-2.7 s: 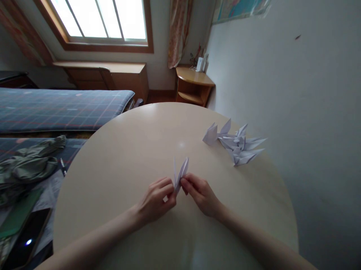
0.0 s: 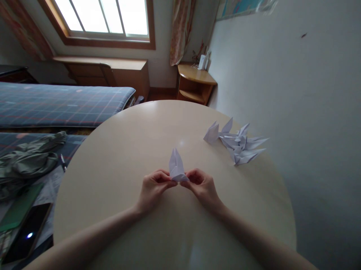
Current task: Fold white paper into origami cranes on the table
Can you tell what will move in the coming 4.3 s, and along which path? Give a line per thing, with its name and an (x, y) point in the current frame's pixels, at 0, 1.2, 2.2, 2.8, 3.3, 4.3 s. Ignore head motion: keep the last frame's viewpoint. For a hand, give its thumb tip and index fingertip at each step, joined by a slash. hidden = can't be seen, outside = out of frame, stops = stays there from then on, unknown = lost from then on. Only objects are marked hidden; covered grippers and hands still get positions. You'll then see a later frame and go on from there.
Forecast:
white paper crane: (177, 169) (181, 170) (179, 183) (180, 177) (183, 164) (187, 163)
left hand: (177, 182)/(173, 183) (179, 182)/(173, 170) (179, 180)/(175, 185) (182, 187)/(181, 184) (182, 167)/(179, 166) (182, 177)/(182, 169)
right hand: (179, 182)/(183, 181) (180, 178)/(182, 172) (181, 184)/(185, 182) (184, 174)/(184, 179) (187, 161)/(187, 165) (184, 171)/(183, 167)

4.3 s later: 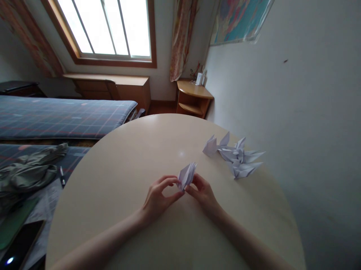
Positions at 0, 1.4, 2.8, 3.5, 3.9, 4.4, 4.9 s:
white paper crane: (187, 177) (182, 189) (181, 194) (182, 189) (181, 197) (182, 196) (180, 184)
left hand: (182, 192)/(182, 183) (178, 186)/(179, 186) (179, 191)/(176, 196) (179, 189)/(175, 189) (179, 197)/(180, 201) (180, 194)/(181, 202) (171, 179)/(172, 180)
right hand: (184, 185)/(184, 181) (179, 199)/(179, 187) (184, 189)/(185, 194) (188, 189)/(189, 191) (187, 194)/(189, 200) (182, 196)/(186, 204) (190, 188)/(189, 191)

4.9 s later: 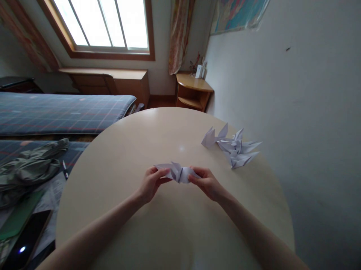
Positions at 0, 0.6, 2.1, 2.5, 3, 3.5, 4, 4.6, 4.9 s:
white paper crane: (179, 173) (184, 188) (183, 189) (184, 190) (184, 187) (181, 180) (179, 185) (180, 187) (183, 186)
left hand: (169, 169)/(171, 170) (175, 177)/(170, 172) (174, 178)/(169, 192) (177, 182)/(171, 193) (176, 181)/(172, 191) (177, 186)/(171, 173) (166, 175)/(169, 177) (169, 178)/(171, 181) (172, 181)/(174, 183)
right hand: (188, 176)/(187, 180) (189, 193)/(187, 191) (193, 189)/(191, 197) (191, 191)/(190, 199) (194, 188)/(190, 194) (184, 179)/(180, 187) (192, 172)/(192, 196) (180, 190)/(181, 186) (185, 177)/(185, 181)

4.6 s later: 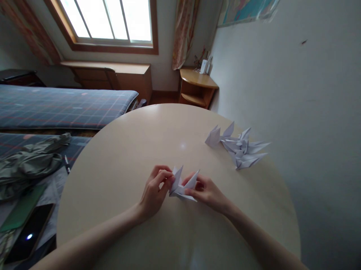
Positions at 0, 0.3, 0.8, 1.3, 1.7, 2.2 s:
left hand: (171, 177)/(174, 181) (175, 180)/(176, 183) (172, 180)/(172, 168) (164, 182)/(170, 175) (178, 187)/(178, 178) (181, 181)/(178, 186)
right hand: (183, 191)/(183, 186) (189, 177)/(188, 180) (190, 176)/(190, 179) (187, 180)/(189, 180) (187, 182)/(188, 183) (187, 182)/(189, 180)

